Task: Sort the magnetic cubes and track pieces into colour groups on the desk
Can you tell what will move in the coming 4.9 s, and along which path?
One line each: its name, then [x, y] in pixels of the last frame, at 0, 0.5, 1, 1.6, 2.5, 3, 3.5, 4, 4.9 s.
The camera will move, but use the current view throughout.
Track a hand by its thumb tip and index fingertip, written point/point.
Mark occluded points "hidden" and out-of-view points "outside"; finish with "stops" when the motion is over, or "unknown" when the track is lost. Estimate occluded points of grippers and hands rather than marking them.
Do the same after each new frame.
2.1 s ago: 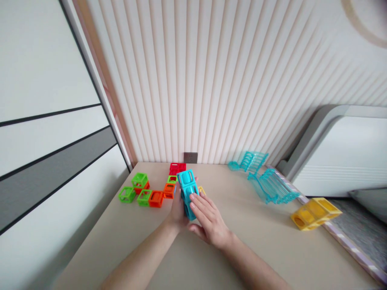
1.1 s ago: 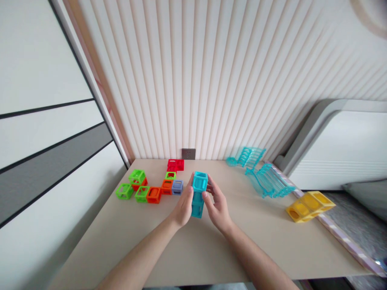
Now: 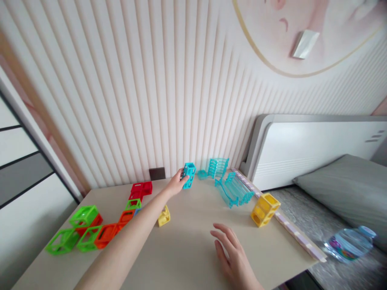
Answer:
teal cube stack: [189, 176] [193, 170] [197, 169] stops
yellow three-cube block: [265, 210] [265, 210] [265, 210] [265, 210] [165, 219] [151, 220] [140, 219] [137, 221] [151, 222]
left hand: [191, 176]/[188, 170] [193, 170]/[191, 166] [196, 170]/[194, 166] [196, 173]/[194, 167] [152, 225]/[160, 209] [140, 223]/[152, 209] [128, 220]/[146, 207] [123, 217]/[139, 208] [132, 219]/[136, 204]
right hand: [217, 242]/[210, 232] [217, 241]/[209, 236] [216, 241]/[208, 236] [256, 225]/[273, 216] [166, 218]/[159, 222] [151, 226]/[153, 210] [150, 240]/[150, 217] [148, 241]/[141, 228] [153, 229]/[155, 215]

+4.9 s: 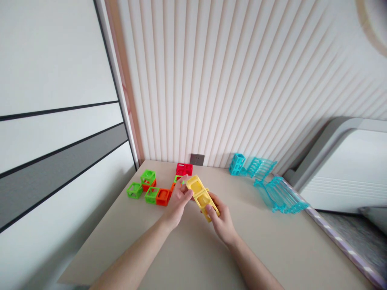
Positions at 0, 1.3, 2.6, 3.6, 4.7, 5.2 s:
yellow three-cube block: [203, 198] [209, 205] [203, 198] [203, 199] [208, 206] [207, 206]
left hand: [193, 190]/[191, 180] [201, 208]/[203, 200] [203, 206]/[200, 189] [198, 204]/[191, 178] [203, 208]/[206, 190] [201, 202]/[204, 187]
right hand: [206, 204]/[204, 194] [222, 199]/[208, 198] [211, 209]/[215, 186] [213, 209]/[213, 197] [206, 210]/[214, 209] [208, 208]/[215, 207]

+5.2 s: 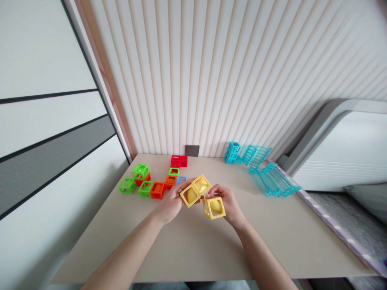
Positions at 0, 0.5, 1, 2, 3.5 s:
yellow three-cube block: [203, 197] [203, 199] [202, 196] [205, 195] [173, 173]
left hand: [196, 194]/[199, 178] [194, 199]/[201, 182] [191, 197]/[200, 179] [197, 211]/[202, 182] [177, 174]/[166, 164]
right hand: [204, 199]/[210, 197] [194, 204]/[199, 195] [199, 201]/[205, 184] [199, 199]/[203, 181] [206, 184]/[208, 172]

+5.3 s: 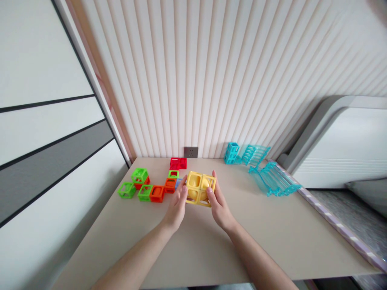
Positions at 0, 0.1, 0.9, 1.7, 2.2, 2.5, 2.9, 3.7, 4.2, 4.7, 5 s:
yellow three-cube block: [198, 192] [197, 192] [195, 196] [196, 201] [195, 200] [198, 204] [197, 201] [206, 196] [216, 159] [218, 156] [217, 155]
single yellow cube: [208, 184] [207, 185] [205, 188] [206, 191] [204, 192] [207, 197] [206, 194] [213, 188] [221, 156] stops
right hand: [209, 187]/[211, 172] [208, 187]/[210, 172] [202, 194]/[205, 177] [212, 186]/[203, 179] [209, 189]/[201, 185] [212, 195]/[204, 191] [211, 190]/[203, 183] [215, 191]/[212, 180] [236, 175]/[232, 167] [234, 178]/[228, 173] [233, 178]/[228, 173]

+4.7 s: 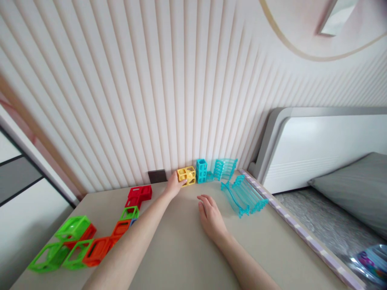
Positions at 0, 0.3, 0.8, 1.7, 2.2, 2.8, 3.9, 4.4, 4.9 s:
yellow three-cube block: [186, 176] [185, 176] [187, 176] [211, 187] [207, 188] [202, 190] stops
single yellow cube: [191, 172] [190, 172] [191, 172] [216, 183] [212, 183] [208, 186] stops
light blue cube: [133, 222] [133, 222] [133, 222] [133, 222] [133, 222] [133, 222] [162, 214] [154, 216] [154, 216]
orange cube: [121, 230] [121, 230] [121, 230] [121, 230] [121, 230] [120, 233] [130, 234] [122, 241] [123, 239]
left hand: [185, 180]/[182, 173] [182, 180]/[180, 176] [180, 182]/[181, 180] [202, 193]/[204, 189] [151, 236]/[160, 234] [119, 231]/[122, 222] [128, 243]/[133, 221] [108, 244]/[113, 224] [109, 243]/[116, 220]
right hand: [201, 203]/[196, 197] [201, 203]/[196, 197] [200, 204]/[197, 196] [208, 203]/[201, 200] [207, 195]/[207, 182] [155, 234]/[153, 213] [166, 215]/[167, 202] [144, 238]/[137, 224] [124, 259]/[116, 239]

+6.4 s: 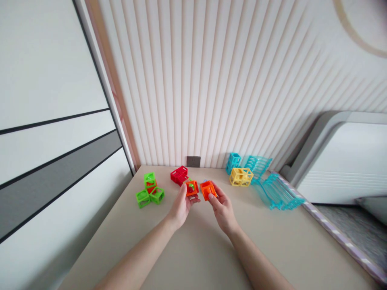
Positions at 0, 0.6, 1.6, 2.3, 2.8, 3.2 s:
orange cube: [192, 188] [190, 195] [190, 201] [193, 201] [195, 206] [196, 207]
orange cube: [208, 190] [206, 193] [204, 201] [206, 198] [201, 199] [197, 196]
left hand: [186, 184]/[194, 184] [197, 203]/[186, 189] [199, 210]/[192, 194] [200, 207]/[198, 192] [201, 209]/[201, 198] [197, 203]/[198, 194]
right hand: [209, 194]/[209, 182] [204, 199]/[209, 190] [201, 211]/[202, 190] [204, 204]/[206, 187] [204, 207]/[201, 191] [198, 207]/[201, 187]

